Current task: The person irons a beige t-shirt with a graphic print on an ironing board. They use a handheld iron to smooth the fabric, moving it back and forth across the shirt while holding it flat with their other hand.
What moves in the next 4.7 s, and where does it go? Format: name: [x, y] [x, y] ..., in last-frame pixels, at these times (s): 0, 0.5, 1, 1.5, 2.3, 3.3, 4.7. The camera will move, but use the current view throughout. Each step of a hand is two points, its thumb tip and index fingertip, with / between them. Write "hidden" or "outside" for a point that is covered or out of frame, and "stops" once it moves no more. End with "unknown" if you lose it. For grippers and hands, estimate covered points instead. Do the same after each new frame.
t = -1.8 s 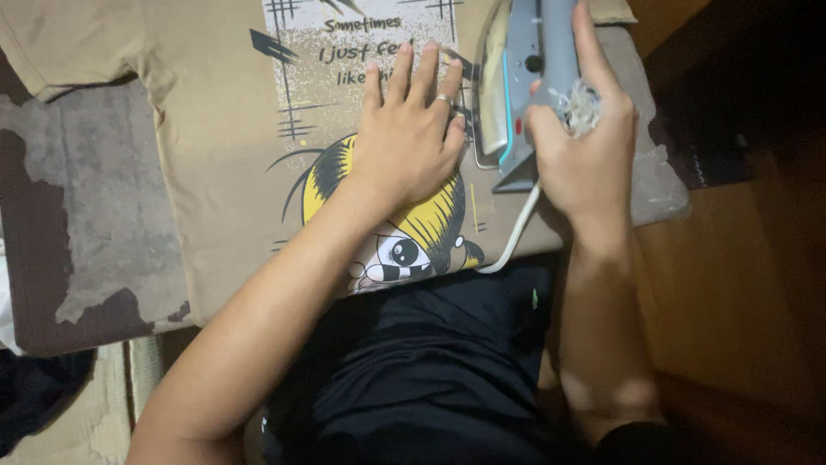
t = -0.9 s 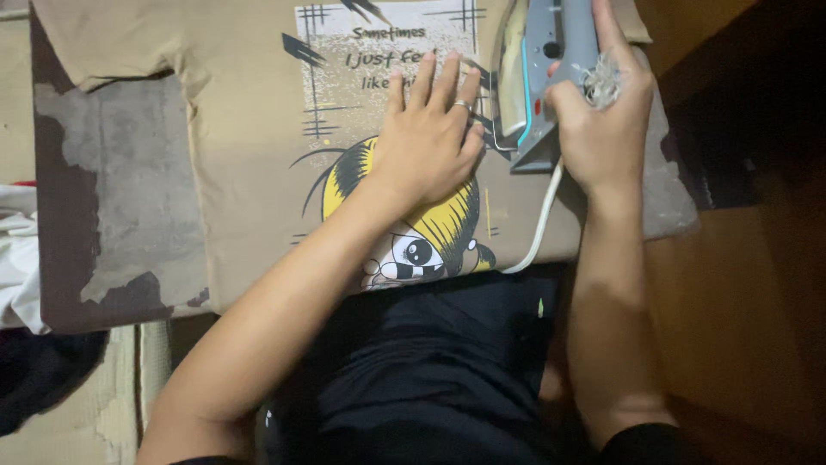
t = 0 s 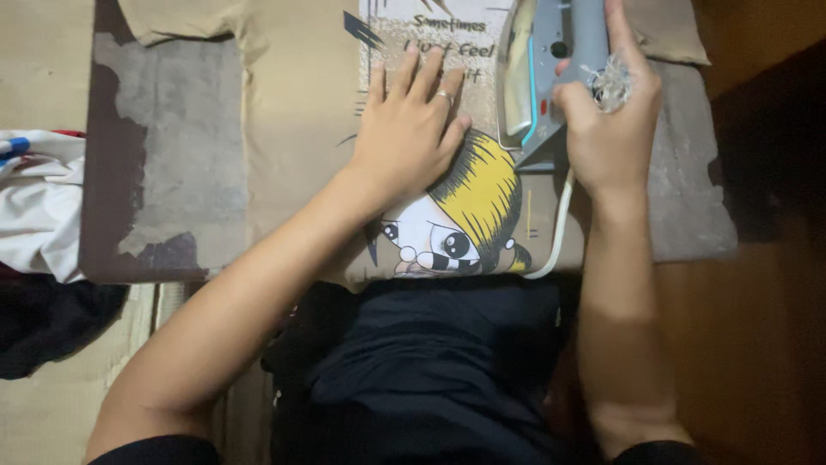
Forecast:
grey and teal clothes iron: [555, 72] [515, 58] [461, 64] [398, 58] [306, 50] [262, 70] [306, 142]
left hand: [463, 120]/[454, 67] [440, 121]/[429, 65] [368, 87]/[351, 34] [315, 84]/[297, 22] [241, 131]/[227, 72] [233, 129]/[218, 76] [433, 272]/[442, 241]
right hand: [568, 94]/outside [523, 88]/outside [469, 89]/outside [405, 99]/outside [309, 88]/outside [256, 112]/outside [472, 286]/[489, 210]

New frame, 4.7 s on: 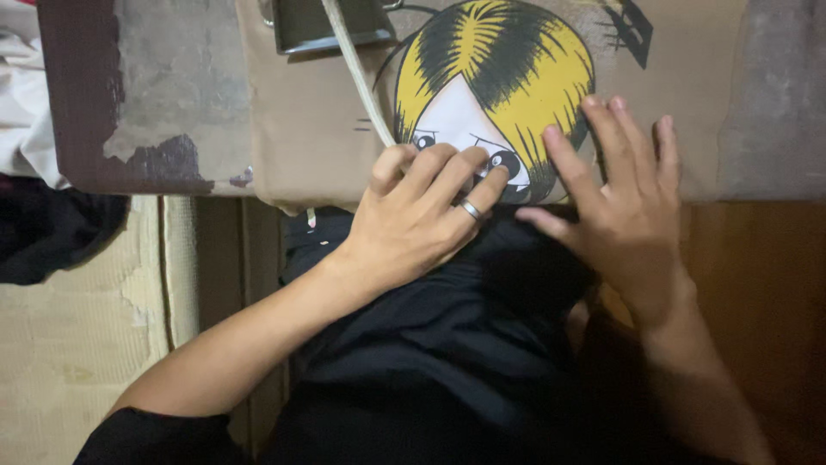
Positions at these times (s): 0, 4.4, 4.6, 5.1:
grey and teal clothes iron: [330, 21] outside outside outside
right hand: [517, 218]/[555, 127] outside outside outside

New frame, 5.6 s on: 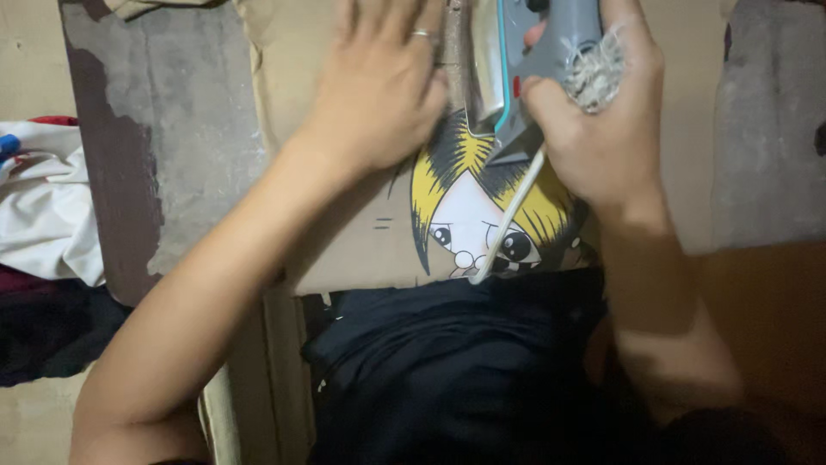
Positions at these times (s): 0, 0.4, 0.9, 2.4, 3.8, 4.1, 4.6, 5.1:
grey and teal clothes iron: [532, 62] [584, 24] [617, 6] [732, 26] [631, 2] [570, 16] [534, 24] [480, 24]
left hand: [440, 80]/outside [485, 83]/outside [496, 83]/outside [566, 95]/outside [476, 78]/outside [471, 74]/outside [427, 80]/outside [390, 61]/outside
right hand: [538, 83]/outside [599, 94]/outside [624, 86]/outside [738, 72]/outside [644, 61]/outside [592, 66]/outside [555, 63]/outside [502, 76]/outside

